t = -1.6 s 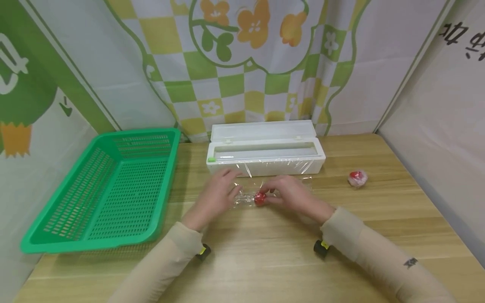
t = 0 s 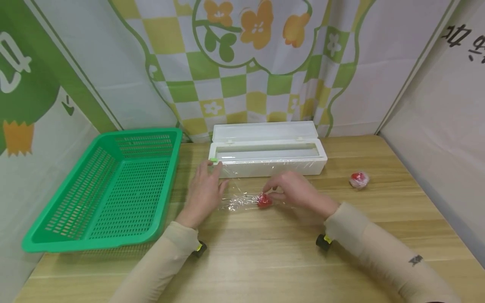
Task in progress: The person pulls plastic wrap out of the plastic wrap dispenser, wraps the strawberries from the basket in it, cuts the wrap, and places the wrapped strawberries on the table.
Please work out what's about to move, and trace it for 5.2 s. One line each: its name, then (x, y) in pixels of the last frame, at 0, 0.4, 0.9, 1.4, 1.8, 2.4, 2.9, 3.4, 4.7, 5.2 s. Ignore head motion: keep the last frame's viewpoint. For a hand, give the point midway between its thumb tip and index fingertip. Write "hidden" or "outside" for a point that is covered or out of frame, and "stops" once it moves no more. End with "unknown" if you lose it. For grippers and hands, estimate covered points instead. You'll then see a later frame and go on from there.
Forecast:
right hand: (258, 194) (244, 181) (222, 164) (210, 159) (207, 162) (211, 160) (212, 160) (220, 159) (301, 157) (315, 156)

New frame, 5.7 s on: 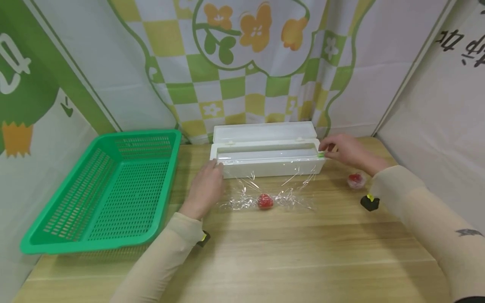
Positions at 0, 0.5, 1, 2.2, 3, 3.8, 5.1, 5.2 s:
red strawberry: (264, 202) (264, 202) (264, 202) (266, 219) (267, 227) (266, 230) (266, 226) (266, 225)
sheet of clear plastic wrap: (267, 193) (267, 193) (267, 193) (262, 203) (267, 209) (267, 211) stops
left hand: (214, 172) (215, 172) (215, 171) (218, 169) (251, 212) (260, 230) (259, 224) (259, 223)
right hand: (313, 154) (293, 170) (261, 198) (258, 218) (260, 224) stops

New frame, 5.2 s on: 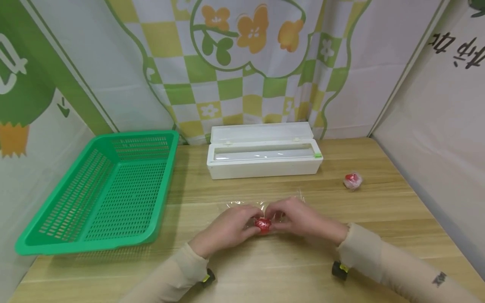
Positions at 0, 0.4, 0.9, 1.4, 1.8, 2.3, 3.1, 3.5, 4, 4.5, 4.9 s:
red strawberry: (263, 225) (262, 225) (262, 220) (260, 219) (261, 221) (260, 218) (260, 212) (259, 206) (258, 198) stops
sheet of clear plastic wrap: (263, 213) (262, 218) (263, 218) (265, 218) (264, 220) (264, 217) (262, 212) (266, 205) (271, 199) stops
left hand: (256, 223) (256, 226) (256, 218) (253, 217) (255, 217) (255, 216) (254, 209) (257, 208) (257, 198) (259, 194) (261, 195)
right hand: (260, 223) (260, 222) (259, 218) (258, 217) (258, 218) (259, 215) (258, 211) (260, 203) (259, 199) stops

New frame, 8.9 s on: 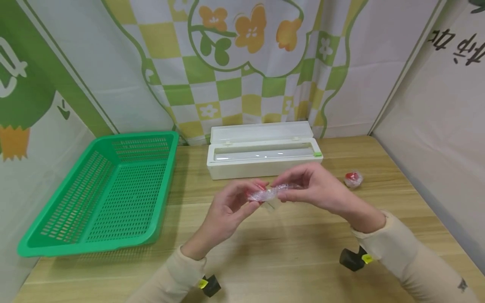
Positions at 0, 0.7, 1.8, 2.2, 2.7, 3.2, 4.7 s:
sheet of clear plastic wrap: (268, 194) (268, 196) (269, 196) (272, 194) (280, 201) (275, 201) (273, 215)

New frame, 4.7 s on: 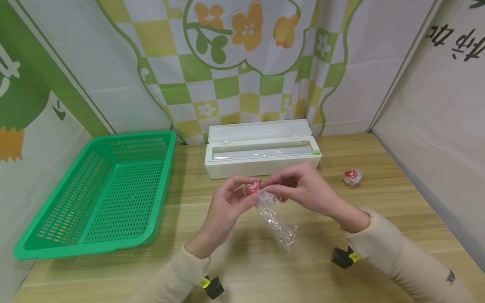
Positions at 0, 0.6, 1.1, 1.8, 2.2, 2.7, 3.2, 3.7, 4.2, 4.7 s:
red strawberry: (253, 189) (255, 191) (252, 191) (259, 191) (259, 192) (257, 193) (259, 197) (260, 200) (259, 197) (252, 191)
sheet of clear plastic wrap: (271, 215) (271, 216) (268, 219) (274, 223) (270, 225) (269, 223) (272, 229) (273, 232) (272, 229) (266, 224)
left hand: (251, 188) (252, 190) (249, 188) (252, 189) (254, 191) (253, 193) (253, 197) (255, 200) (254, 195) (246, 189)
right hand: (259, 189) (259, 189) (259, 194) (260, 194) (259, 197) (258, 196) (260, 198) (263, 201) (272, 197) (264, 221)

